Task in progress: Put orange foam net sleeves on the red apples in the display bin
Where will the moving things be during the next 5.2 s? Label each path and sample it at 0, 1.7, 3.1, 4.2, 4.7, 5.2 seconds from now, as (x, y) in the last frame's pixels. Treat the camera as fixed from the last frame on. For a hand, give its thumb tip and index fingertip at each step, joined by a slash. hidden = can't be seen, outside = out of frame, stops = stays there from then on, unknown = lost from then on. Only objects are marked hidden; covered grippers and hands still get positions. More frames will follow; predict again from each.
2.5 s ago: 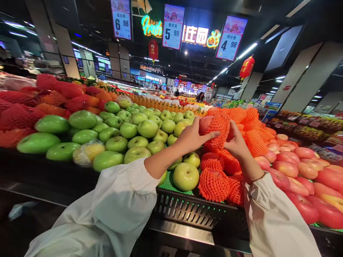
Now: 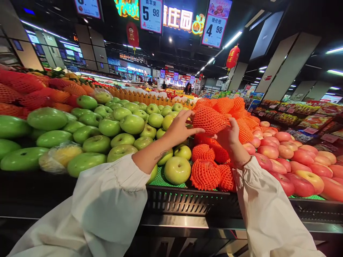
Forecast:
red apple: (207, 121) (206, 129) (220, 133) stops
orange foam net sleeve: (210, 120) (207, 128) (220, 132) stops
orange foam net sleeve: hidden hidden hidden (212, 122) (230, 109) (285, 164)
left hand: (204, 131)/(196, 119) (203, 144)/(203, 116) (201, 141)/(200, 127) (198, 131)/(200, 129) (196, 126)/(197, 126) (207, 132)/(207, 129)

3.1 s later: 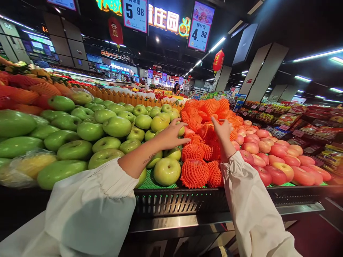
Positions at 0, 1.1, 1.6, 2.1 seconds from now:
orange foam net sleeve: hidden (200, 123) (216, 110) (264, 158)
left hand: (190, 141)/(189, 127) (187, 131)/(188, 130) (185, 127)/(186, 127) (195, 132)/(194, 129)
right hand: (214, 117)/(219, 121) (214, 112)/(200, 115) (226, 114)/(233, 107) (268, 169)/(260, 164)

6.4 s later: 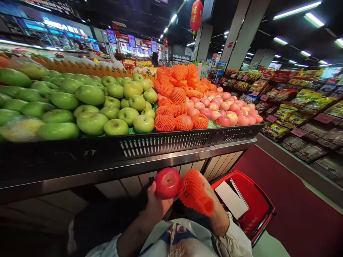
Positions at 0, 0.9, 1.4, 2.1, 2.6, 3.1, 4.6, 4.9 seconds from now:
orange foam net sleeve: (196, 193) (185, 221) (180, 210) (171, 192) (178, 202) (178, 196) (181, 186) (178, 192)
red apple: (168, 183) (176, 190) (173, 193) (169, 192) (177, 202) (175, 195) (181, 186) (178, 191)
left hand: (155, 180)/(175, 176) (165, 213)/(183, 186) (165, 208)/(178, 195) (158, 193)/(168, 184) unknown
right hand: (192, 183)/(189, 174) (174, 200)/(186, 198) (184, 191)/(189, 192) (185, 186)/(180, 174) (180, 212)/(178, 188) (175, 209)/(172, 182) (187, 188)/(185, 184) (186, 193)/(180, 186)

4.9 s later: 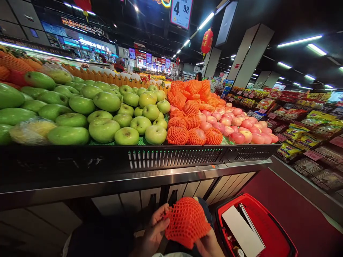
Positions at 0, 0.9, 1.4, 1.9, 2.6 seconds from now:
orange foam net sleeve: (186, 221) (180, 230) (184, 214) (180, 218) (177, 215)
red apple: (186, 219) (180, 231) (184, 216) (180, 219) (176, 217)
left hand: (168, 218)/(167, 220) (172, 206)/(173, 211) (180, 221)/(179, 203) (171, 222)/(169, 206) (167, 218)/(172, 209)
right hand: (195, 223)/(188, 212) (187, 244)/(182, 211) (184, 224)/(185, 201) (195, 205)/(192, 204) (186, 224)/(187, 220)

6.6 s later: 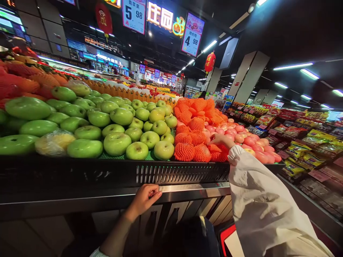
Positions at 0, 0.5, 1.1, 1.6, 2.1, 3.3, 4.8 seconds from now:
orange foam net sleeve: (220, 136) (226, 156) outside (206, 220) (201, 214) (182, 241) outside
red apple: hidden (233, 136) (178, 246) (169, 245) (168, 247) (164, 250) (178, 245)
left hand: (162, 191)/(152, 199) (162, 191)/(154, 200) (169, 234)/(181, 232) (155, 231)/(178, 227) (154, 231)/(176, 228) (152, 231)/(170, 227) outside/(186, 248)

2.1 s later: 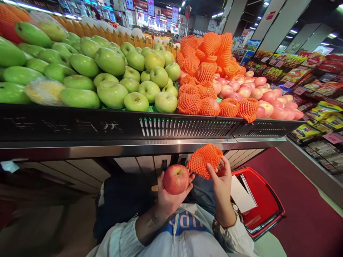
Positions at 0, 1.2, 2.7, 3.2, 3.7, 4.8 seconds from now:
orange foam net sleeve: (205, 160) (188, 176) (194, 203) (196, 201) (188, 196) (193, 189)
red apple: (176, 179) (173, 181) (185, 179) (182, 182) (184, 190) (192, 188)
left hand: (164, 169)/(183, 169) (163, 170)/(178, 168) (180, 185)/(191, 181) (176, 187)/(192, 184) unknown
right hand: (209, 165)/(218, 155) (200, 169)/(199, 173) (186, 188)/(194, 185) (196, 188)/(200, 185) (190, 172)/(191, 173) (197, 195)/(190, 171)

